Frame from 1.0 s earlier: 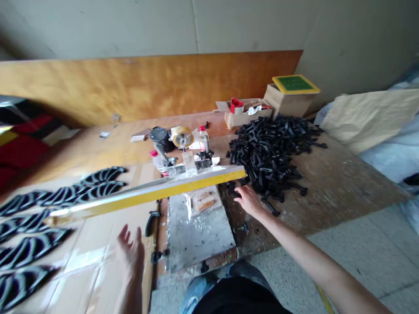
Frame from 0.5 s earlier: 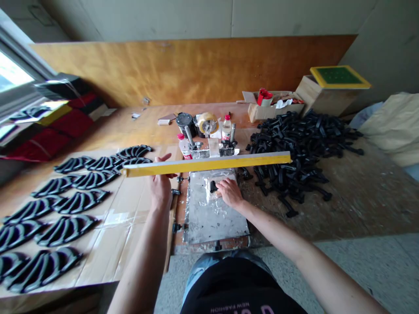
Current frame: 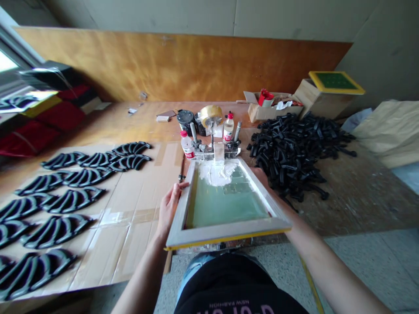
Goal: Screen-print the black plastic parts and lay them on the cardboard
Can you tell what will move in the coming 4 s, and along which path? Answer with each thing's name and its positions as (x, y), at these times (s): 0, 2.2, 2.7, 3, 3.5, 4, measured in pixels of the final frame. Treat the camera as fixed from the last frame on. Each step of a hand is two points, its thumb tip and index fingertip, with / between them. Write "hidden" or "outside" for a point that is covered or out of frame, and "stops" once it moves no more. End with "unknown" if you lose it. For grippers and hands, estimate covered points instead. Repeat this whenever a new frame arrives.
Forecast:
screen-printing frame with green mesh: (223, 199) (222, 163) (222, 163) (225, 162) (222, 202) (221, 200)
small wooden squeegee: (219, 153) (219, 153) (219, 153) (219, 153) (220, 160) (220, 178)
black plastic handle: hidden hidden (229, 183) (219, 186) hidden hidden
left hand: (179, 186)/(188, 185) (177, 195)/(180, 203) unknown

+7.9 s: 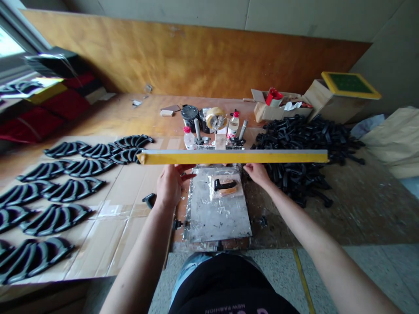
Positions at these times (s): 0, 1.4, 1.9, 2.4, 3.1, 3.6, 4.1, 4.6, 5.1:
screen-printing frame with green mesh: (229, 157) (226, 163) (223, 202) (222, 200) (226, 190) (224, 162) (224, 162) (224, 162) (224, 202)
small wooden squeegee: (221, 141) (221, 141) (226, 160) (226, 180) (227, 148) stops
black plastic handle: hidden (225, 186) hidden hidden hidden (216, 190) (138, 223) (143, 223) (143, 223)
left hand: (171, 159)/(183, 156) (172, 154)/(188, 159) (196, 201)/(190, 192) (194, 200)/(191, 194) (178, 175)/(187, 174) (211, 199)/(215, 201) (141, 220)/(143, 231) (165, 181)/(165, 188) (179, 185)/(189, 185)
right hand: (244, 168)/(244, 166) (230, 188)/(223, 185) (226, 164)/(225, 153) (227, 185)/(227, 188) (245, 147)/(245, 138) (217, 201)/(218, 198) (283, 203)/(275, 196) (229, 186)/(233, 181) (251, 161)/(249, 168)

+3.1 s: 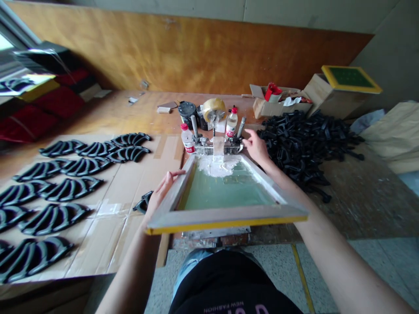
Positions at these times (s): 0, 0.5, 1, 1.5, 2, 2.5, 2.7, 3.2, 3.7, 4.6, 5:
screen-printing frame with green mesh: (223, 188) (221, 159) (221, 159) (221, 159) (222, 200) (220, 199) (221, 198) (221, 201) (227, 159) (254, 149) (254, 149)
small wooden squeegee: (219, 147) (219, 147) (219, 147) (219, 147) (219, 147) (218, 172) (223, 181) (218, 164) (218, 140) stops
black plastic handle: hidden (213, 188) (135, 223) (137, 222) (137, 222) (137, 222) (137, 222) (137, 222) (137, 222) (133, 228) (127, 231)
black plastic handle: hidden hidden hidden (223, 183) hidden hidden hidden hidden (223, 183) (171, 196) (149, 201)
left hand: (174, 174)/(184, 173) (208, 197)/(213, 199) (140, 219)/(141, 230) (162, 179)/(163, 187) (175, 184)/(186, 183) (193, 201)/(190, 193) (193, 201)/(190, 194) (191, 200)/(187, 191) (169, 156)/(179, 154) (140, 226)/(157, 227) (135, 227)/(143, 235)
right hand: (242, 144)/(243, 135) (215, 198)/(216, 196) (281, 199)/(273, 193) (227, 183)/(231, 179) (249, 158)/(247, 165) (222, 174)/(220, 175) (226, 185)/(225, 187) (219, 171)/(213, 162) (239, 173)/(237, 169) (169, 205)/(166, 203) (151, 204)/(155, 201)

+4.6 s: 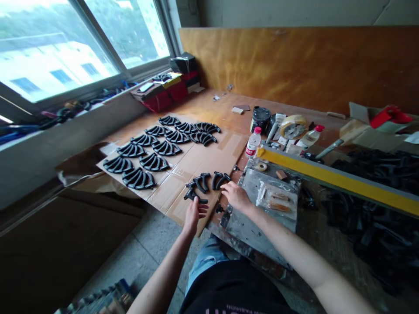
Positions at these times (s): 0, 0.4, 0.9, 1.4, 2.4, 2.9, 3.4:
black plastic handle: (216, 180) (213, 175) (207, 172) (209, 170) (207, 174) stops
black plastic handle: (205, 182) (205, 182) (205, 182) (201, 176) (193, 177) stops
black plastic handle: (198, 185) (198, 185) (198, 185) (191, 181) stops
black plastic handle: (194, 194) (185, 194) (178, 183) (177, 181) (176, 179) stops
black plastic handle: (223, 185) (205, 180) (200, 174) (203, 171) (201, 177) stops
left hand: (198, 196)/(206, 204) (189, 194)/(192, 203) (189, 188)/(190, 186) (189, 185)/(190, 182) (188, 182)/(189, 180) (188, 181)/(189, 178) (188, 181)/(186, 175)
right hand: (223, 192)/(220, 189) (206, 183)/(209, 182) (196, 180)/(202, 176) (198, 180)/(205, 176) (202, 181)/(203, 181) (199, 181)/(202, 179) (198, 182)/(201, 178)

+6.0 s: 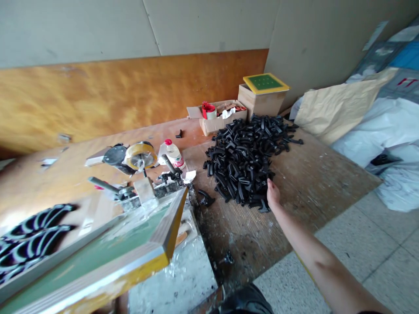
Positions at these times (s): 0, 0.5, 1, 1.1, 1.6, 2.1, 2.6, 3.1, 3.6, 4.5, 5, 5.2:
screen-printing frame with green mesh: (98, 257) (98, 257) (98, 257) (98, 257) (98, 257) (134, 291) (165, 269) (160, 271) (144, 292) (58, 282) (58, 282) (68, 274)
small wooden squeegee: (145, 191) (145, 191) (145, 191) (145, 191) (145, 191) (145, 191) (166, 215) (163, 243) (150, 214) (144, 191) stops
black plastic handle: (264, 202) (242, 214) (227, 223) (200, 223) (163, 238) hidden hidden hidden hidden outside outside outside
right hand: (269, 180)/(267, 183) (242, 203)/(243, 200) (222, 220)/(223, 215) (193, 233)/(193, 228) (154, 239)/(151, 227) (191, 205)/(189, 201) (161, 216)/(162, 213) (164, 249)/(163, 253) (149, 221)/(140, 208) (197, 234)/(195, 232) (180, 239)/(174, 236) (168, 243)/(164, 241)

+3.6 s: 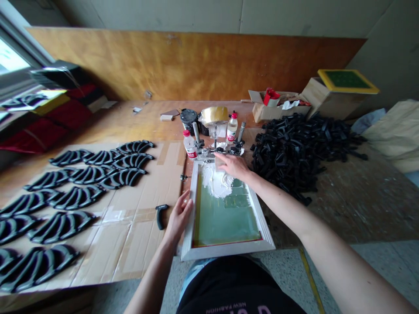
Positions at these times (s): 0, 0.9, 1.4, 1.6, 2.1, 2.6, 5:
screen-printing frame with green mesh: (224, 206) (219, 165) (219, 165) (224, 163) (225, 205) (223, 204) (227, 205)
small wooden squeegee: (221, 163) (220, 145) (220, 145) (220, 145) (220, 145) (224, 182) (222, 153)
black plastic handle: hidden (165, 207) (149, 224) stops
black plastic handle: hidden hidden (229, 188) (222, 188) hidden hidden (141, 234)
left hand: (192, 200)/(190, 193) (174, 209)/(178, 216) (161, 191)/(162, 194) (167, 165)/(180, 174) (195, 205)/(191, 196) (196, 205)/(193, 199) (182, 191)/(190, 189)
right hand: (221, 167)/(217, 156) (250, 193)/(247, 191) (234, 191)/(229, 187) (224, 190)/(221, 188) (234, 164)/(232, 153) (227, 188)/(226, 191) (249, 170)/(245, 167)

